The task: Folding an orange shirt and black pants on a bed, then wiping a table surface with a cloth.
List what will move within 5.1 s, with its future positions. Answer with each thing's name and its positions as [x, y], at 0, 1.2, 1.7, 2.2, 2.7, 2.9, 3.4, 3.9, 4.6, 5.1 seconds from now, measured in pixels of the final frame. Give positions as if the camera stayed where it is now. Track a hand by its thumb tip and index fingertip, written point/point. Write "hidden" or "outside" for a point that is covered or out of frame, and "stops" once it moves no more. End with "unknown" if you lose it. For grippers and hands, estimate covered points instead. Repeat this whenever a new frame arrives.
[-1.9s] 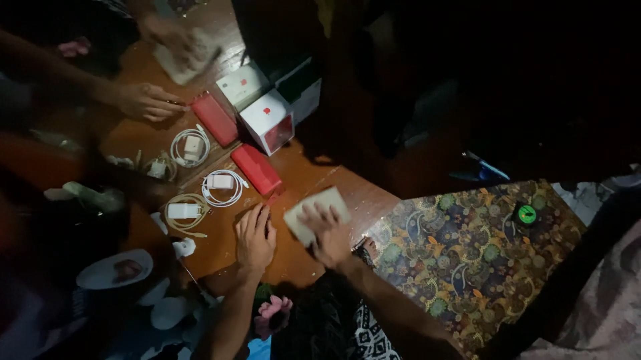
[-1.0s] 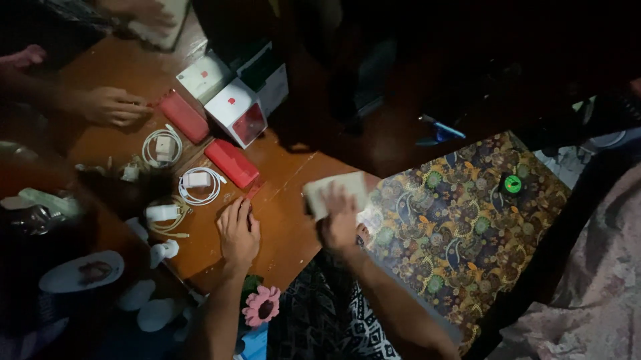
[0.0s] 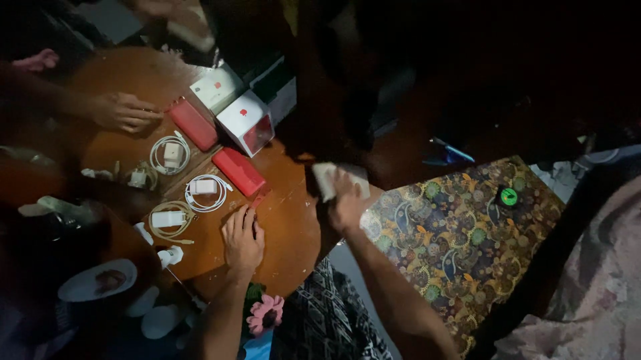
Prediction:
folded beige cloth: [340, 180] [292, 148] [302, 193] [278, 209] [315, 252] [342, 272] [355, 201] [310, 281] [289, 193] [282, 238]
keys with red strap: [257, 201] [238, 224] [239, 223] [232, 216] stops
left hand: [257, 224]/[252, 207] [232, 243]/[227, 229] [230, 242]/[226, 226] [231, 237]/[223, 226] stops
right hand: [332, 193]/[333, 172] [297, 163]/[295, 139] [305, 220]/[286, 197] [288, 230]/[271, 205] [327, 283]/[305, 274] [358, 270]/[341, 264] [347, 218]/[340, 197] [317, 311]/[295, 289] [288, 214]/[274, 190] [294, 271]/[267, 255]

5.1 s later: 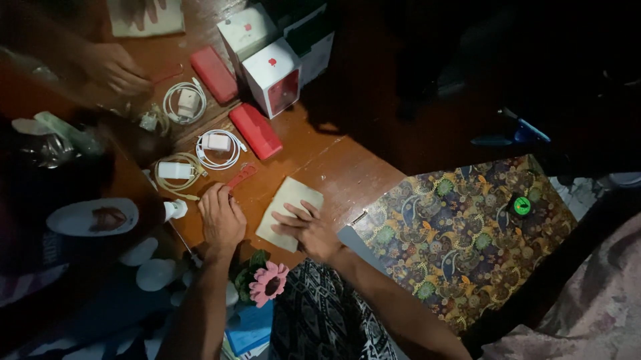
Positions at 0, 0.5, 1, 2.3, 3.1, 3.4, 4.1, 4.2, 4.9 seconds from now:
folded beige cloth: [289, 212] [335, 236] [360, 115] [338, 148] [326, 210] [350, 180] [354, 178] [354, 177] [310, 213]
right hand: [297, 248]/[272, 227] [349, 264]/[332, 252] [364, 138]/[361, 134] [350, 162]/[346, 144] [342, 217]/[337, 208] [366, 170]/[386, 154] [323, 181]/[346, 159] [328, 179]/[345, 159] [312, 233]/[300, 223]

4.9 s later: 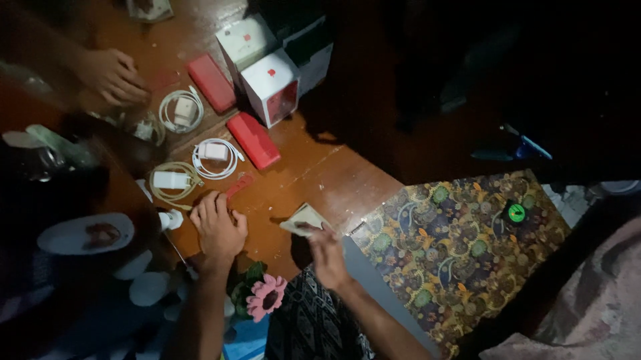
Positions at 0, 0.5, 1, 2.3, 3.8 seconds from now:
folded beige cloth: [306, 221] [339, 106] [314, 149] [273, 182] [379, 199]
right hand: [309, 241]/[297, 231] [337, 134]/[335, 129] [310, 173]/[301, 156] [272, 204]/[276, 193] [398, 200]/[386, 198]

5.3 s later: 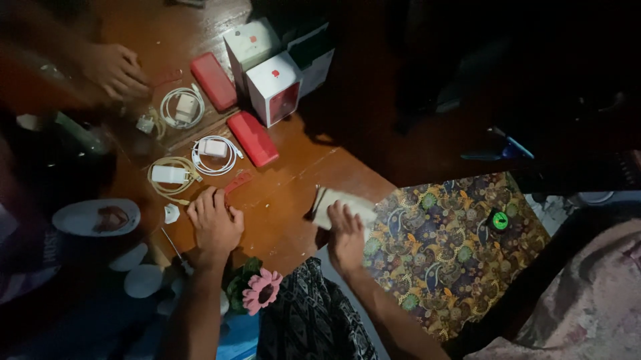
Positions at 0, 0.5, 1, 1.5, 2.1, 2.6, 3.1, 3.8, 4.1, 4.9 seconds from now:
folded beige cloth: [343, 211] [338, 199] [314, 177] [311, 218] [337, 178] [308, 212] [298, 211] [290, 182] [293, 190] [380, 236]
left hand: [232, 207]/[221, 190] [232, 207]/[221, 190] [231, 207]/[220, 188] [229, 208]/[218, 189] [232, 207]/[218, 187] [232, 206]/[218, 186] [274, 191]/[282, 187] [291, 193]/[293, 175] [299, 203]/[305, 188] [378, 261]/[379, 241]
right hand: [334, 222]/[331, 205] [352, 211]/[353, 213] [297, 196]/[299, 173] [308, 236]/[304, 227] [340, 196]/[337, 187] [306, 237]/[297, 216] [310, 202]/[300, 192] [380, 264]/[373, 255] [388, 272]/[381, 265] [390, 234]/[364, 234]

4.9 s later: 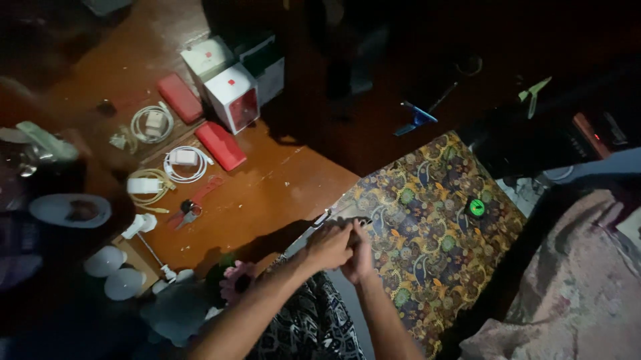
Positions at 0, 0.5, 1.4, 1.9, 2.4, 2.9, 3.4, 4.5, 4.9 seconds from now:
folded beige cloth: [348, 224] [299, 166] [268, 229] [296, 247] [298, 204] [309, 231] [329, 195] [305, 193] [295, 208]
left hand: [347, 247]/[348, 229] [218, 218]/[215, 208] [237, 295]/[212, 243] [226, 267]/[208, 234] [212, 223]/[200, 203] [231, 219]/[224, 217] [232, 217]/[225, 216] [224, 219]/[224, 215] [248, 304]/[237, 246]
right hand: [356, 221]/[333, 225] [302, 176]/[307, 170] [275, 249]/[251, 241] [309, 250]/[291, 242] [291, 215]/[285, 197] [315, 239]/[304, 222] [318, 208]/[321, 187] [293, 209]/[296, 188] [288, 225]/[286, 205]

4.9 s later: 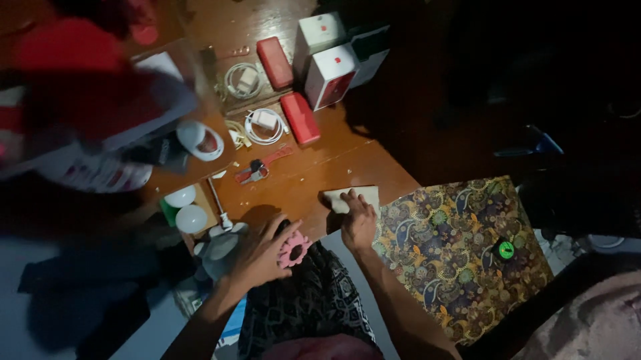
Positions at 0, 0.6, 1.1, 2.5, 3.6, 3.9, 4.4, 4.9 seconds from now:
folded beige cloth: [352, 200] [289, 193] [316, 247] [325, 260] [345, 223] stops
pink crochet flower with green leaves: [291, 249] [239, 216] [238, 207] [260, 213] [296, 234] [296, 231] [296, 238] [294, 240]
left hand: [291, 277]/[298, 221] [250, 235]/[235, 201] [251, 223]/[234, 192] [267, 228]/[257, 199] [295, 247]/[288, 203] [291, 250]/[285, 206] [286, 255]/[283, 206] [267, 218]/[271, 208]
right hand: [340, 214]/[343, 195] [285, 213]/[276, 192] [319, 265]/[305, 254] [329, 274]/[320, 257] [342, 244]/[332, 224] stops

